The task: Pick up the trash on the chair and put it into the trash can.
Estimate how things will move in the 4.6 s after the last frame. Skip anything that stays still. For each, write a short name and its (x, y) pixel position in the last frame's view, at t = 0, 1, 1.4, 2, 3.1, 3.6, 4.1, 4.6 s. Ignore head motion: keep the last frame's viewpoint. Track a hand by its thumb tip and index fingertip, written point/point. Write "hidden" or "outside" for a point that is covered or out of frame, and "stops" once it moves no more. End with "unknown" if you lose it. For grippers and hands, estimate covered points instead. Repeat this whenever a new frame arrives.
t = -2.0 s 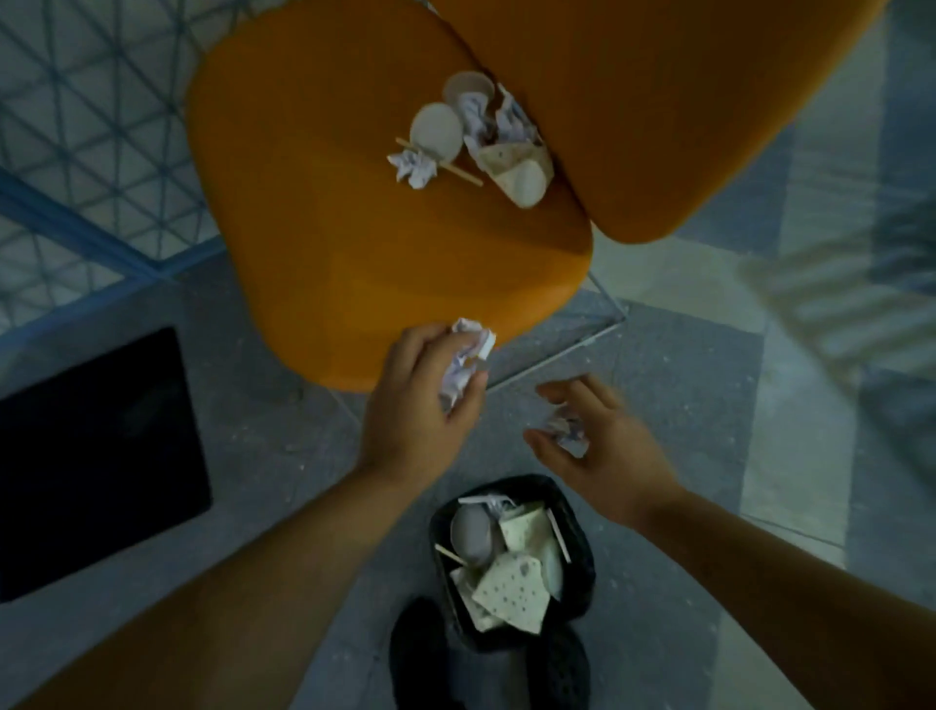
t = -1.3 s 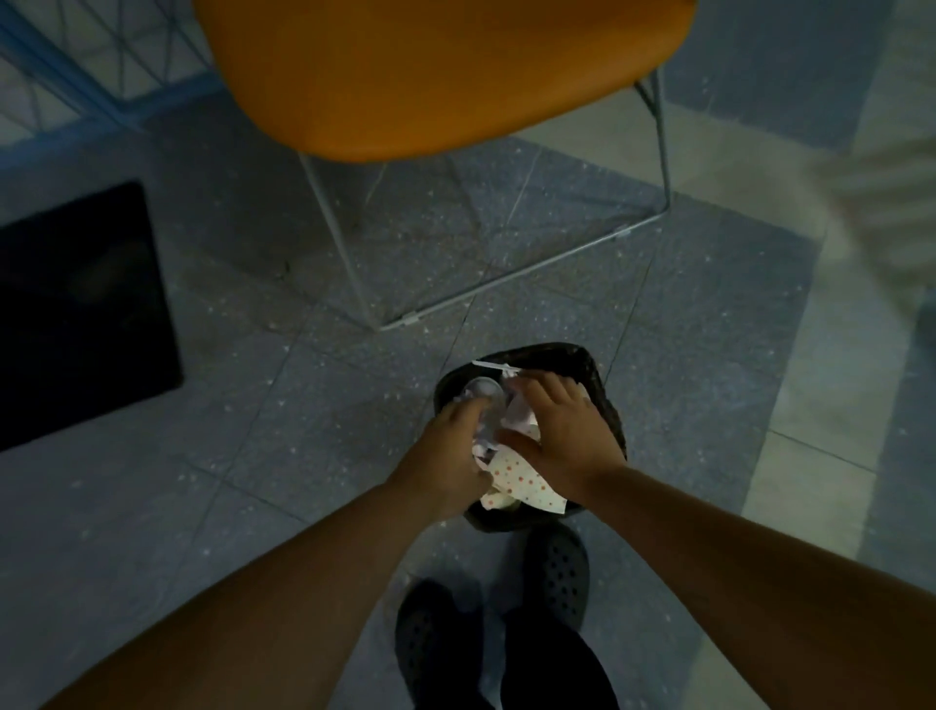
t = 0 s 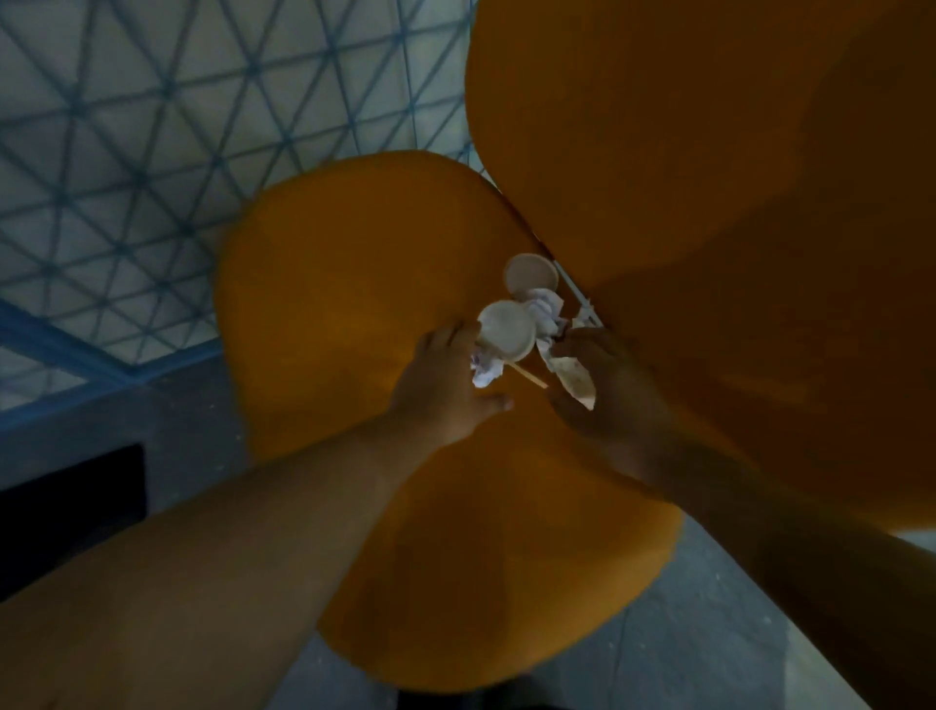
small crumpled white paper: (486, 369) (432, 343) (461, 601) outside outside outside stops
wooden stick: (524, 373) (466, 325) (528, 521) hidden hidden hidden hidden hidden
white round lid: (506, 329) (513, 307) (642, 490) outside outside stops
crumpled white paper: (544, 312) (544, 312) (544, 312) (544, 312) (544, 312) (544, 312) (544, 312) (546, 333)
left hand: (511, 396)/(478, 320) (444, 352)/(441, 314) (496, 617)/(467, 522) outside outside outside/(559, 652) (503, 420)/(498, 376) (542, 364)/(564, 293)
right hand: (550, 391)/(553, 352) (524, 290)/(528, 281) (679, 478)/(678, 453) outside outside outside (594, 462)/(598, 412) (570, 339)/(581, 297)

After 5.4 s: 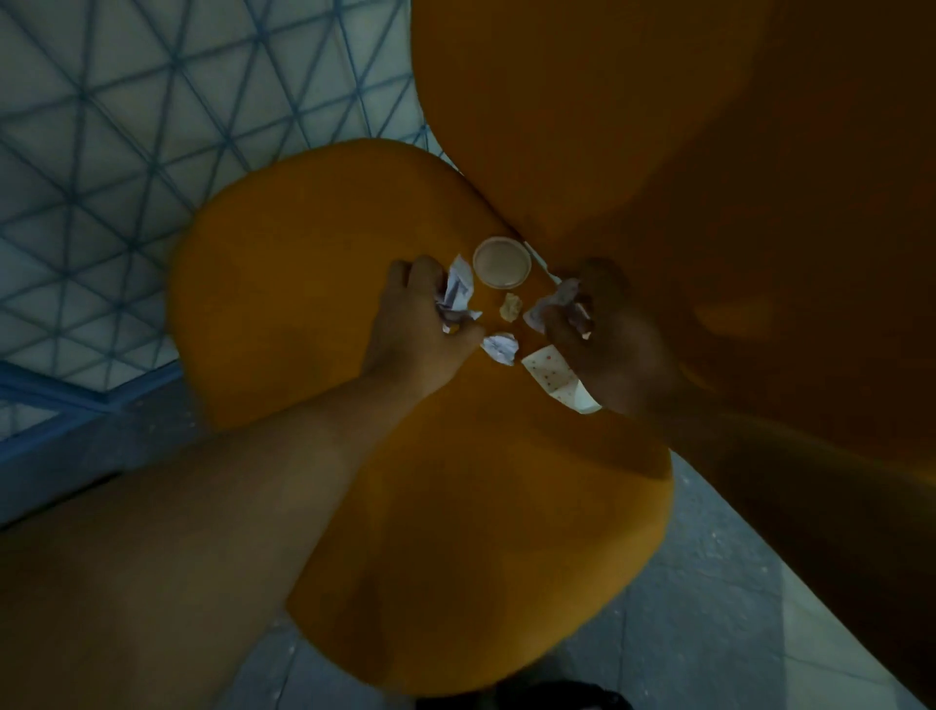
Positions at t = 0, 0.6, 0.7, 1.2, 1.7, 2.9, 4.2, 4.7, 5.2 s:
crumpled white paper: (458, 291) (528, 671) outside outside outside stops
crumpled printed paper: (557, 309) outside outside outside outside stops
tiny white paper ball: (500, 348) (500, 348) (500, 348) hidden hidden (507, 349) (530, 676) outside hidden
polka-dot paper wrapper: (562, 379) (562, 379) (562, 379) (562, 379) (562, 379) (553, 367) (638, 675) outside outside
left hand: (471, 318)/(451, 293) outside outside outside outside (513, 360)/(516, 329) outside/(552, 676) outside outside
right hand: (544, 309)/(553, 282) outside/(667, 706) outside outside outside (538, 404)/(559, 329) outside/(662, 708) outside outside

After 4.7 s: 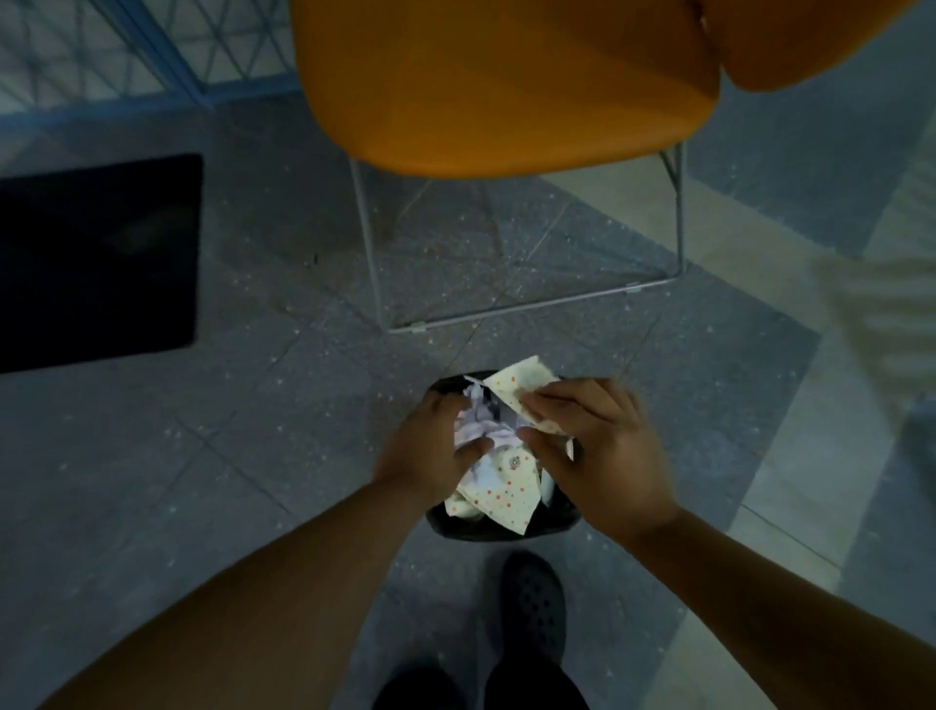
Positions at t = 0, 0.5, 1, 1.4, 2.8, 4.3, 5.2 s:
polka-dot paper wrapper: (525, 389) (493, 460) stops
translucent round plastic lid: outside outside outside outside outside (444, 455) (446, 466)
small beige scrap: outside outside outside outside outside (550, 420) hidden
left hand: (490, 437)/(472, 402) (453, 394)/(442, 349) (515, 75)/(497, 16) outside outside (462, 464)/(453, 425) (393, 359)/(368, 289)
right hand: (530, 428)/(534, 396) (515, 469)/(513, 410) (590, 128)/(587, 88) outside outside (532, 423)/(525, 402) (485, 383)/(466, 340)

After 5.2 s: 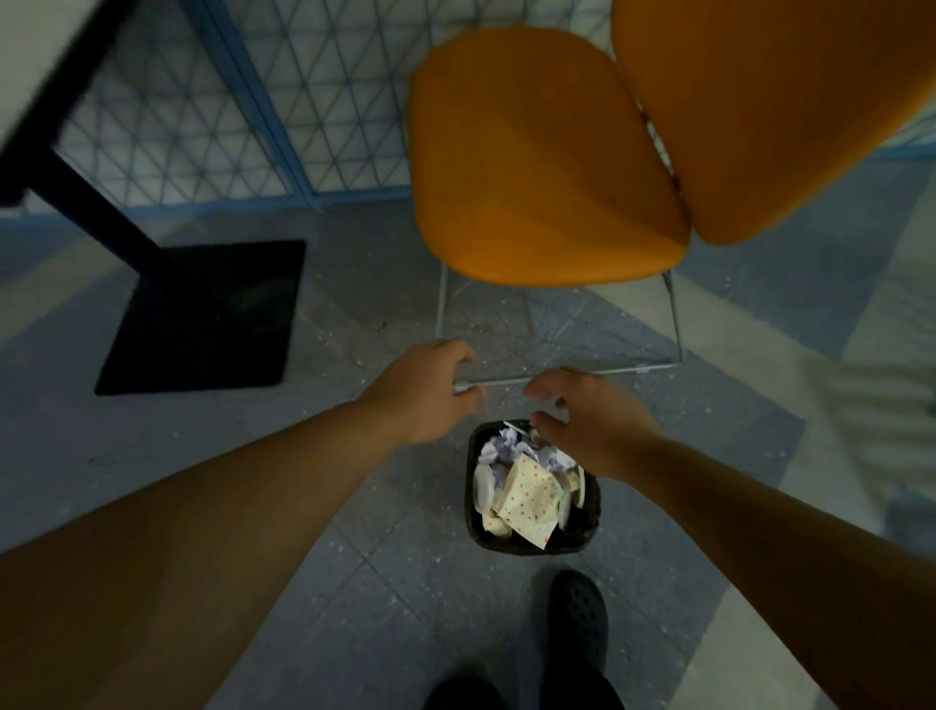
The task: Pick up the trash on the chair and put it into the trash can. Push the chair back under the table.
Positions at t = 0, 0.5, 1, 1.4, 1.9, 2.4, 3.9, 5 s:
orange chair: (643, 139) (643, 139) (643, 139) (643, 139) (643, 139) (643, 139) (592, 116) (533, 131)
left hand: (486, 390)/(471, 354) (613, 159)/(559, 67) unknown
right hand: (533, 409)/(523, 386) (711, 185)/(681, 127) unknown

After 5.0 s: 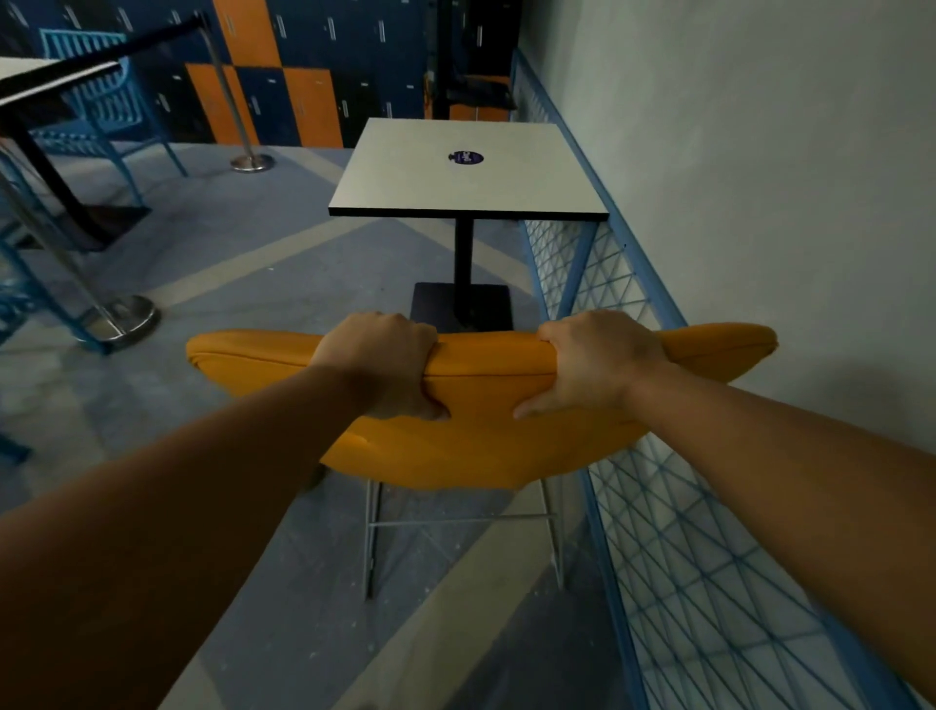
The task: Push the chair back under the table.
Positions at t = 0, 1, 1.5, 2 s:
orange chair: (480, 410) (476, 298) (474, 263) (474, 249)
left hand: (452, 412)/(428, 358) (451, 235)/(436, 207) (456, 191)/(443, 168) (457, 170)/(447, 149)
right hand: (513, 414)/(544, 359) (488, 232)/(515, 210) (489, 187)/(507, 169) (487, 165)/(507, 148)

